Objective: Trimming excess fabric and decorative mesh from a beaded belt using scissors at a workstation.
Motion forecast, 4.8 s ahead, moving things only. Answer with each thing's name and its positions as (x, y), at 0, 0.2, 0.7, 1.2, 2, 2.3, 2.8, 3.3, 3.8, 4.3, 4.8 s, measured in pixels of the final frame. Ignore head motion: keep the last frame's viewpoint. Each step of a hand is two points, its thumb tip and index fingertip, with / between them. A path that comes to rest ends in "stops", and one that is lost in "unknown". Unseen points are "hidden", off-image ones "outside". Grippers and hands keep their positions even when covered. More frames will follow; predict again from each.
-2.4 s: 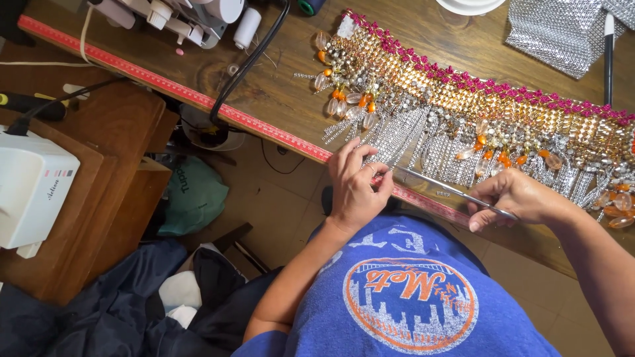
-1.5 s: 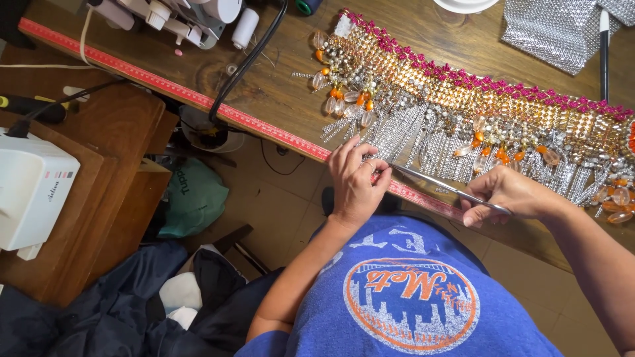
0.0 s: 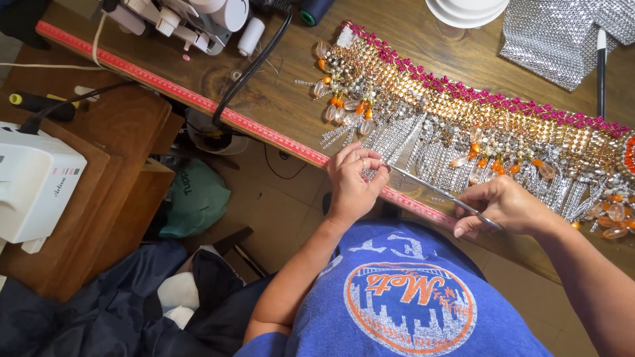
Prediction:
metal scissors: (449, 197) (445, 196) (435, 191) (433, 191) (506, 213) (546, 268) (584, 343) outside outside outside outside
left hand: (385, 170)/(382, 173) (382, 170)/(381, 172) (381, 173)/(379, 176) (382, 174)/(378, 177) (403, 197)/(406, 196) (437, 220)/(441, 216) (575, 285)/(573, 281) outside outside outside outside
right hand: (454, 234)/(463, 227) (448, 236)/(480, 222) (439, 224)/(463, 209) (439, 222)/(464, 209) (482, 231)/(500, 209) (505, 272)/(523, 272) (544, 337)/(563, 341) outside outside outside outside

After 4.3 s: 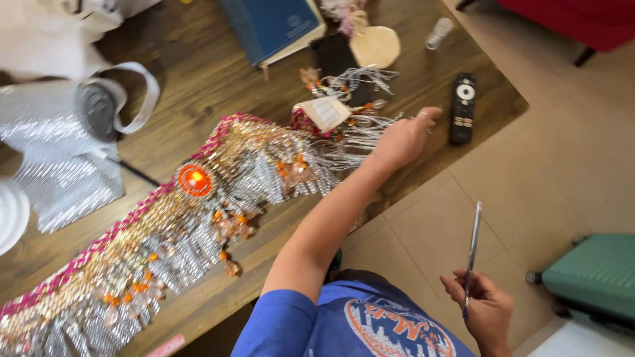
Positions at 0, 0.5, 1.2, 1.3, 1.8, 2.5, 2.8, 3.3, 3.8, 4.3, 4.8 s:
metal scissors: (471, 263) (391, 201) (205, 323) (198, 342) outside outside outside outside outside outside outside
left hand: (420, 132)/(435, 112) (341, 187)/(342, 174) outside outside/(71, 337) outside outside outside outside outside outside outside
right hand: (446, 281)/(455, 278) (386, 244)/(394, 239) (205, 355)/(209, 341) outside outside outside outside outside outside outside outside/(169, 351)

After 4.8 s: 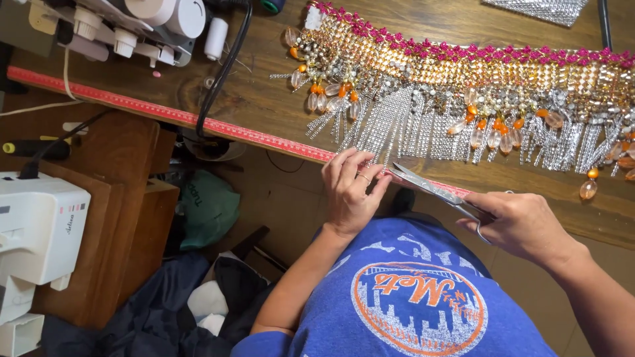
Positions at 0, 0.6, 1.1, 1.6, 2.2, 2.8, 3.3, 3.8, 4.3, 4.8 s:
metal scissors: (449, 197) (453, 189) (449, 182) (446, 188) (459, 182) (460, 174) (458, 173) (457, 174) (459, 173) (449, 172)
left hand: (387, 172)/(381, 169) (387, 169)/(383, 171) (385, 169)/(383, 168) (380, 170)/(379, 175) (382, 171)/(377, 178) (383, 171)/(376, 176) (381, 168)/(376, 174) (375, 166)/(374, 170) stops
right hand: (465, 223)/(466, 199) (478, 202)/(480, 197) (483, 194)/(476, 187) (478, 204)/(474, 194) (472, 213)/(462, 206) (472, 210)/(470, 201) (473, 208)/(482, 199) (473, 209)/(480, 201) (469, 204)/(482, 198) (463, 205)/(484, 194)

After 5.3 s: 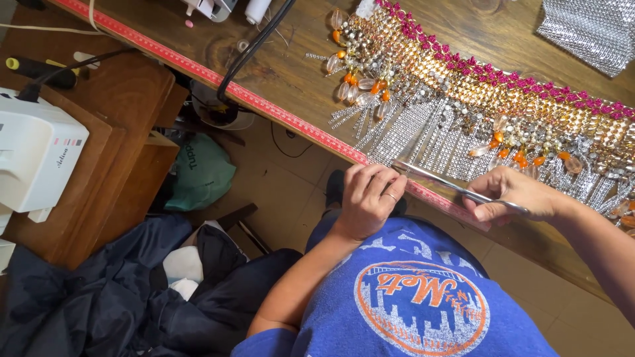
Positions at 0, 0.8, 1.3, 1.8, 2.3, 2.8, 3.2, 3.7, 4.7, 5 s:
metal scissors: (463, 190) (460, 190) (456, 192) (528, 215) (454, 216) (453, 215) (448, 203) (451, 201) stops
left hand: (399, 177)/(403, 178) (399, 179)/(405, 180) (399, 180)/(404, 181) (452, 202)/(459, 194) (389, 172)/(391, 169) (397, 180)/(400, 175) (395, 183)/(394, 181) (392, 185)/(394, 180) (391, 172)/(390, 168) (393, 173)/(393, 175)
right hand: (473, 218)/(479, 217) (462, 219)/(481, 217) (460, 224)/(480, 219) (514, 256)/(522, 244) (451, 251)/(482, 248) (456, 251)/(473, 243) (469, 232)/(481, 225) (469, 224)/(481, 221) (466, 217)/(488, 211) (464, 223)/(474, 214)

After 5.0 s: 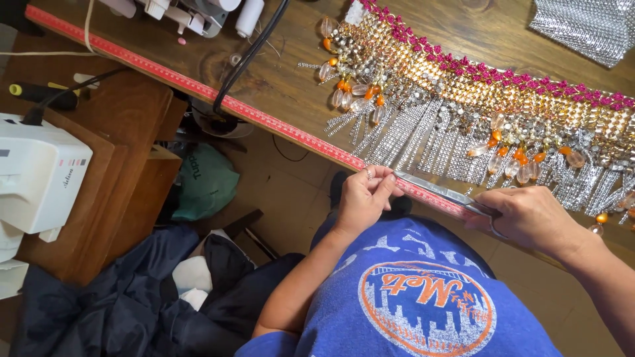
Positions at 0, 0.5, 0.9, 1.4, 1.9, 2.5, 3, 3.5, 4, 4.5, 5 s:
metal scissors: (453, 196) (448, 195) (445, 193) (440, 193) (437, 192) (503, 197) (459, 217) (445, 210) (453, 213) (461, 205) (458, 203)
left hand: (393, 177)/(393, 179) (392, 178)/(394, 176) (395, 181)/(396, 176) (396, 181)/(397, 183) (395, 182)/(396, 184) (463, 207)/(459, 200) (368, 184)/(369, 178) (377, 182)/(385, 176) (382, 185)/(385, 178) stops
right hand: (469, 223)/(479, 213) (462, 232)/(473, 209) (459, 228)/(476, 209) (456, 223)/(475, 208) (451, 232)/(463, 205) (501, 250)/(517, 221) (465, 260)/(489, 238) (452, 247)/(468, 226) (458, 250)/(479, 239) (467, 238)/(475, 236) (465, 239)/(468, 233)

